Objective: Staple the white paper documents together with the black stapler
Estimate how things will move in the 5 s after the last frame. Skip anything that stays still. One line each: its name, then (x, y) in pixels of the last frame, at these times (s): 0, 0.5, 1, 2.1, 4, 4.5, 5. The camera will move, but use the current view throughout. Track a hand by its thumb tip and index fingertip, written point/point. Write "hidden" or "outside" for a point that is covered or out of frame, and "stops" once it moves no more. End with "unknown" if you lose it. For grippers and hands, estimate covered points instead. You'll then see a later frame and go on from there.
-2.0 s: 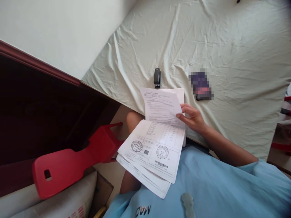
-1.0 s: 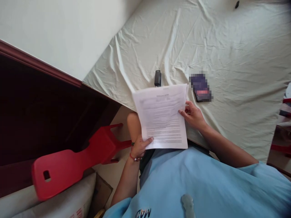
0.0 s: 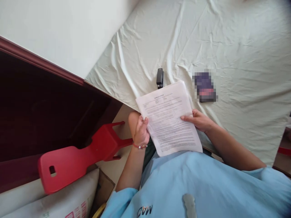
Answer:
stack of white paper documents: (169, 119) (170, 119) (171, 123) (176, 124) (175, 111) (173, 116) (164, 113)
left hand: (147, 118)/(147, 114) (158, 117)/(157, 111) (160, 119)/(161, 113) (165, 113)/(167, 113) (159, 98)/(160, 101) (156, 103)/(158, 107) (144, 112)/(147, 111)
right hand: (182, 118)/(178, 116) (183, 112)/(179, 109) (187, 100)/(190, 83) (153, 96)/(156, 100) (166, 84)/(156, 82) (173, 88)/(169, 80) (179, 104)/(177, 102)

